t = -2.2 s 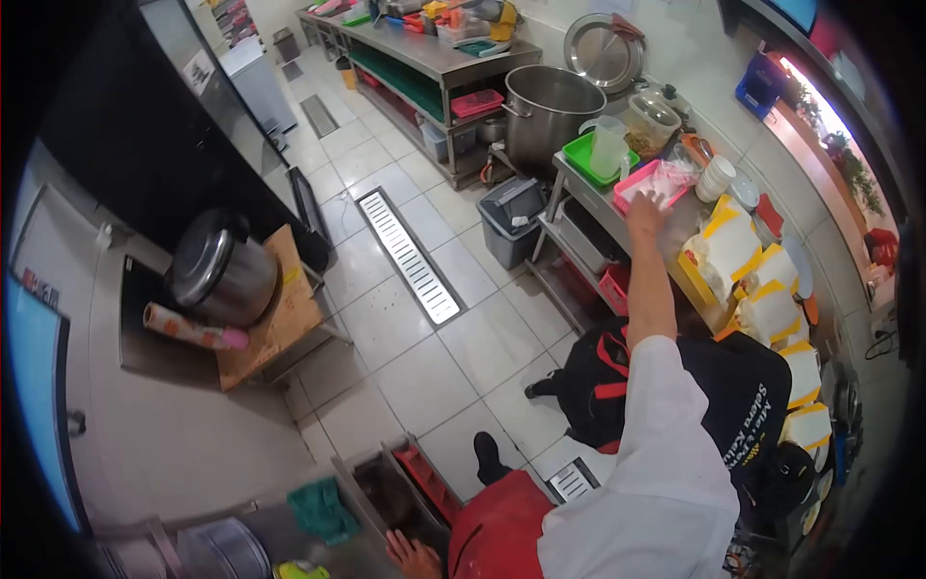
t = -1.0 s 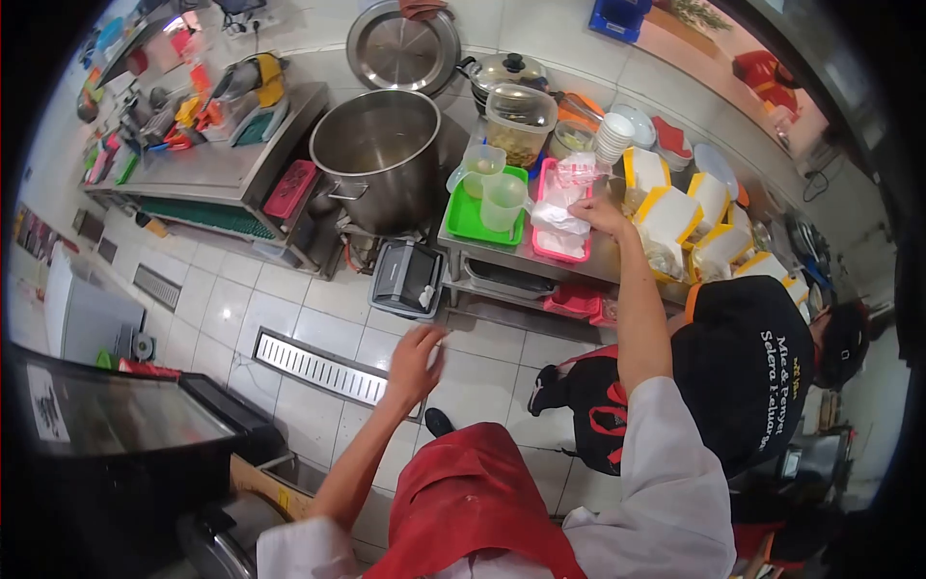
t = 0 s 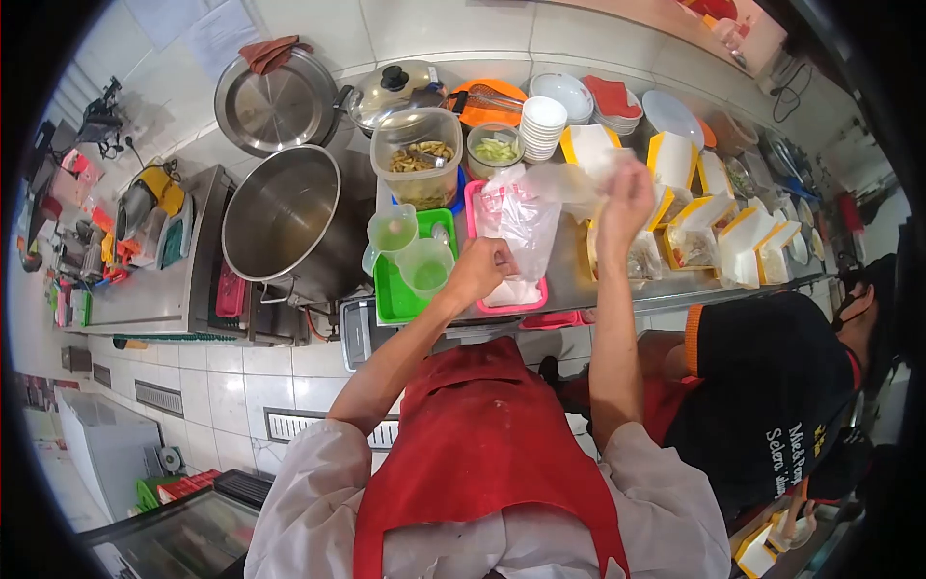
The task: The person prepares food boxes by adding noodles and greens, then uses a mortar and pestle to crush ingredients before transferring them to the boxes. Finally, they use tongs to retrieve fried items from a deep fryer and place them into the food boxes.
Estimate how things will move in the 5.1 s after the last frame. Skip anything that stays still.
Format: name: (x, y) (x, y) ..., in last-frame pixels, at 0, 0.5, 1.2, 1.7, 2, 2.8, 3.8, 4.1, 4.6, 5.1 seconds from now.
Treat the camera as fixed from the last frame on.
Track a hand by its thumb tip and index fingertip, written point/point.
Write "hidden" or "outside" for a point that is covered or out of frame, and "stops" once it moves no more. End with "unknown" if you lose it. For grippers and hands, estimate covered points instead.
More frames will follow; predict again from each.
clear plastic packet with pink label: (517, 219) (515, 201) (535, 205) (502, 206) (496, 200) (574, 168) (515, 232) stops
clear plastic sheet: hidden hidden (542, 244) (617, 249) hidden hidden (537, 460) (555, 546) outside (686, 568)
clear plastic sheet: (567, 184) (547, 213) hidden hidden hidden hidden hidden hidden outside outside
left hand: (512, 267)/(505, 263) (519, 258)/(512, 238) (484, 207)/(489, 201) (467, 179)/(467, 181) (458, 169)/(455, 178) (496, 205)/(492, 202) (541, 465)/(557, 442) (559, 549)/(581, 540) outside (692, 556)/(695, 548)
right hand: (622, 169)/(609, 164) (523, 245)/(528, 241) (575, 225)/(572, 227) (676, 254)/(671, 253) (573, 228)/(568, 216) (556, 199)/(557, 195) (575, 442)/(574, 440) (587, 544)/(589, 537) outside (696, 574)/(691, 575)

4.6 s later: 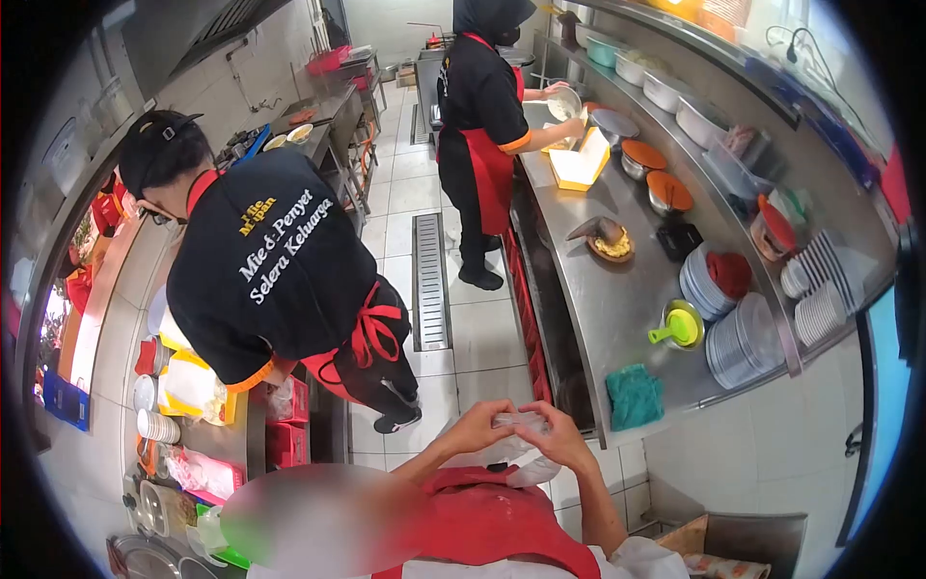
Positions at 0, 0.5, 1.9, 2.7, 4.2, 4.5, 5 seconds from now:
clear plastic sheet: (521, 441) (510, 321) (461, 182) (463, 161) (546, 147) (558, 138) (553, 142)
clear plastic sheet: (537, 469) (546, 329) hidden hidden hidden hidden hidden
left hand: (519, 428)/(512, 421) (493, 307)/(486, 303) (435, 174)/(432, 173) (467, 141)/(465, 138) (543, 114)/(540, 115) (556, 108)/(552, 110) (557, 123)/(558, 117)
right hand: (519, 424)/(526, 413) (523, 290)/(527, 296) (487, 157)/(488, 163) (467, 152)/(469, 157) (563, 153)/(564, 157) (571, 145)/(571, 146) (563, 144)/(566, 146)

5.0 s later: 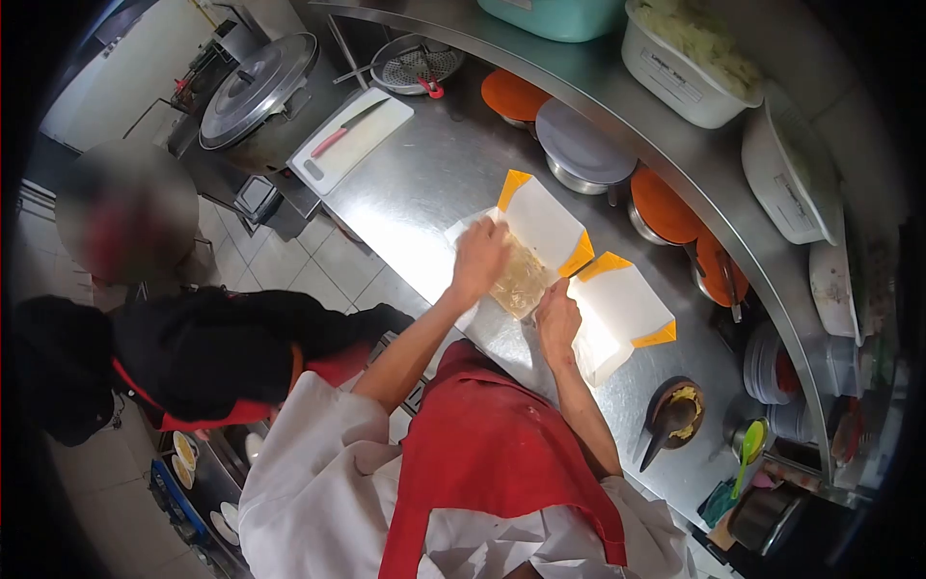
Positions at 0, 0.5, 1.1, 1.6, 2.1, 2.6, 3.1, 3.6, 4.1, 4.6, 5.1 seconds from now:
clear plastic sheet: (514, 275) (510, 267) (504, 250) (504, 250) hidden hidden hidden hidden hidden hidden hidden
clear plastic sheet: hidden hidden hidden (477, 410) (426, 488) (367, 552) (282, 553) (235, 551) (243, 559) (251, 567) (255, 565)
round metal colander of greens: hidden hidden hidden (219, 566) (219, 566) (219, 566) (219, 566) (219, 566) (220, 567) (219, 572) outside
metal tongs: hidden hidden hidden hidden (215, 566) (215, 566) (215, 566) (215, 566) (216, 567) (209, 570) outside
left hand: (510, 249)/(499, 225) (524, 302)/(506, 239) (550, 316)/(534, 255) (474, 409)/(470, 394) (425, 495)/(421, 484) (364, 548)/(361, 549) (275, 551)/(280, 553) (241, 557)/(243, 557) (246, 566)/(251, 559) (249, 572)/(256, 565) outside
right hand: (549, 291)/(556, 292) (561, 302)/(575, 306) (607, 362)/(604, 362) (456, 402)/(456, 388) (409, 480)/(411, 477) (352, 553)/(349, 552) (272, 546)/(271, 547) (202, 549)/(213, 547) (209, 553)/(218, 555) (197, 554)/(206, 552) (239, 575)/(250, 577)

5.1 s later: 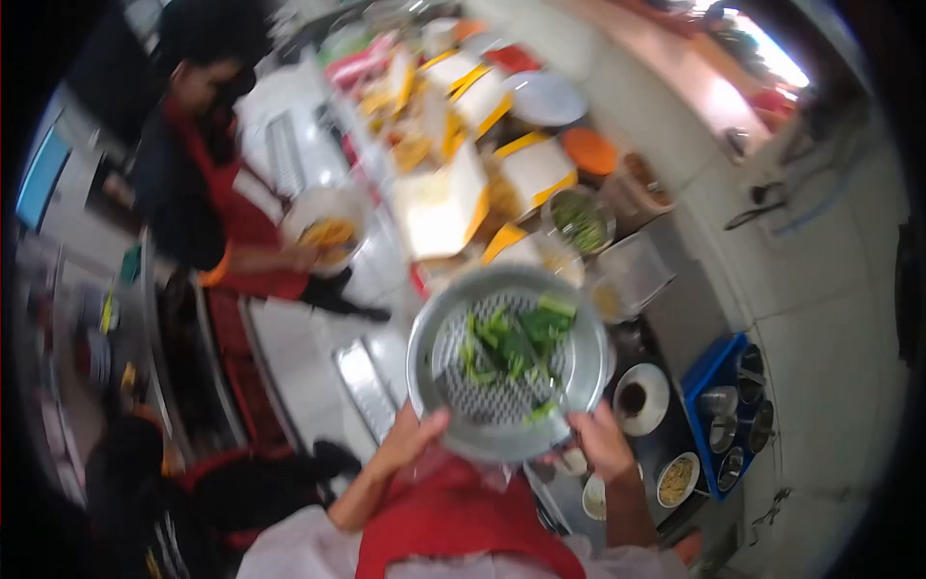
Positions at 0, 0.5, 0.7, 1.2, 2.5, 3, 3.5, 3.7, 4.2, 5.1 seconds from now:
clear plastic sheet: (460, 468) (441, 458) (437, 448) (348, 465) (334, 448) (312, 445) (288, 426) (264, 402) (213, 353) hidden
round metal colander of greens: (508, 362) (396, 375) (378, 373) (283, 410) (275, 397) (256, 401) (237, 379) (220, 362) (180, 333) (139, 346)
metal tongs: (543, 385) (387, 396) (372, 380) (258, 412) (257, 420) (232, 396) (216, 364) (199, 334) (156, 289) (106, 329)
left hand: (442, 415)/(444, 380) (370, 430)/(371, 413) (356, 435)/(354, 417) (281, 461)/(280, 448) (272, 443)/(268, 430) (255, 442)/(249, 430) (238, 425)/(240, 413) (219, 405)/(223, 396) (182, 370)/(187, 368) (141, 374)/(147, 375)
right hand: (568, 414)/(558, 393) (449, 429)/(431, 366) (436, 404)/(413, 371) (308, 399)/(285, 386) (312, 407)/(286, 395) (275, 388)/(264, 375) (245, 344)/(241, 338) (224, 312)/(221, 311) (174, 269)/(171, 266) (104, 298)/(98, 312)

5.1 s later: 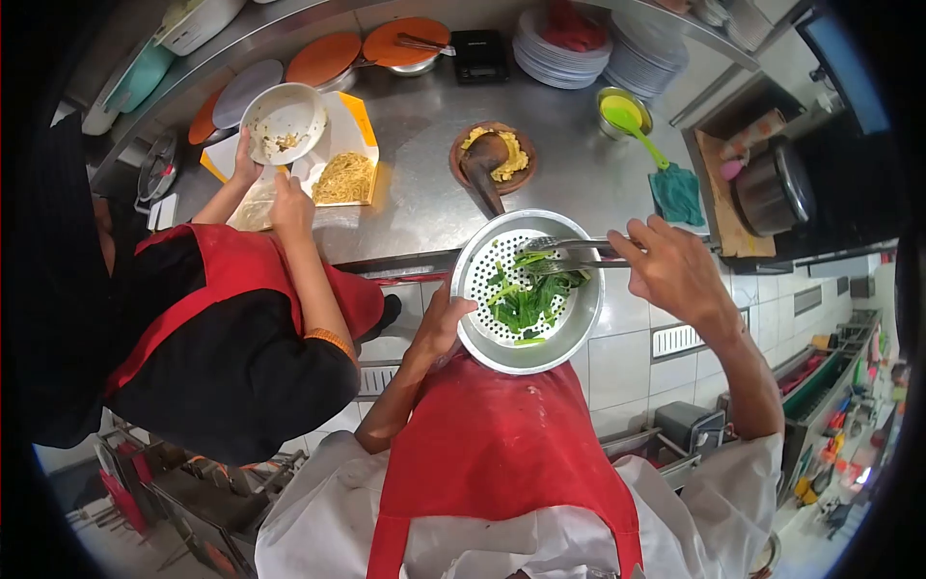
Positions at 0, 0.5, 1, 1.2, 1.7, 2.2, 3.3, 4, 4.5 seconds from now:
round metal colander of greens: (527, 291) (524, 257) (543, 243) (545, 246) (545, 242) (524, 245) (492, 249) (452, 236) (425, 227)
metal tongs: (579, 255) (569, 202) (574, 210) (589, 213) (574, 228) (564, 219) (540, 169) (399, 122) (341, 143)
small portion of leafy greens: hidden hidden hidden hidden hidden hidden (481, 188) (367, 144) (340, 159)
left hand: (470, 304)/(477, 274) (472, 286)/(466, 257) (499, 274)/(485, 249) (503, 280)/(488, 256) (522, 288)/(485, 263) (503, 298)/(480, 279) (475, 304)/(458, 291) (426, 283)/(411, 271) (397, 269)/(388, 257)
right hand: (642, 274)/(622, 239) (636, 210)/(616, 188) (637, 199)/(608, 180) (649, 197)/(621, 177) (630, 236)/(616, 212) (616, 228)/(598, 224) (600, 169)/(583, 175) (440, 116)/(431, 105) (360, 143)/(365, 134)

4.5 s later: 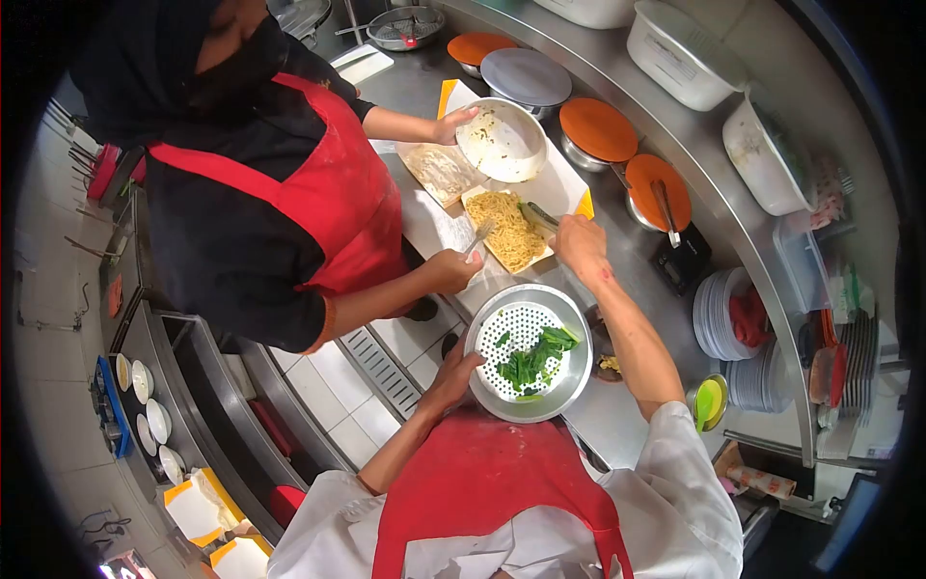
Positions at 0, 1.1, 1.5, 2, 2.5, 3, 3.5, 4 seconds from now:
round metal colander of greens: (527, 352) (494, 295) (483, 290) (451, 233) (438, 191) (416, 190) (418, 188) (410, 184)
metal tongs: (547, 220) (554, 280) (542, 273) (533, 226) (498, 185) (547, 217) stops
small portion of leafy greens: hidden (526, 282) (508, 266) (485, 206) (462, 157) (518, 192) (516, 200) (516, 200)
left hand: (480, 358)/(482, 333) (441, 305)/(450, 279) (437, 313)/(433, 275) (400, 239)/(407, 225) (390, 180)/(406, 177) (369, 176)/(385, 176) (368, 171)/(384, 176) (361, 167)/(376, 172)
right hand: (559, 240)/(567, 235) (596, 311)/(601, 296) (577, 310)/(583, 296) (563, 260)/(566, 250) (517, 217)/(524, 209) (552, 251)/(561, 242) (552, 254)/(564, 242) (547, 247)/(557, 239)

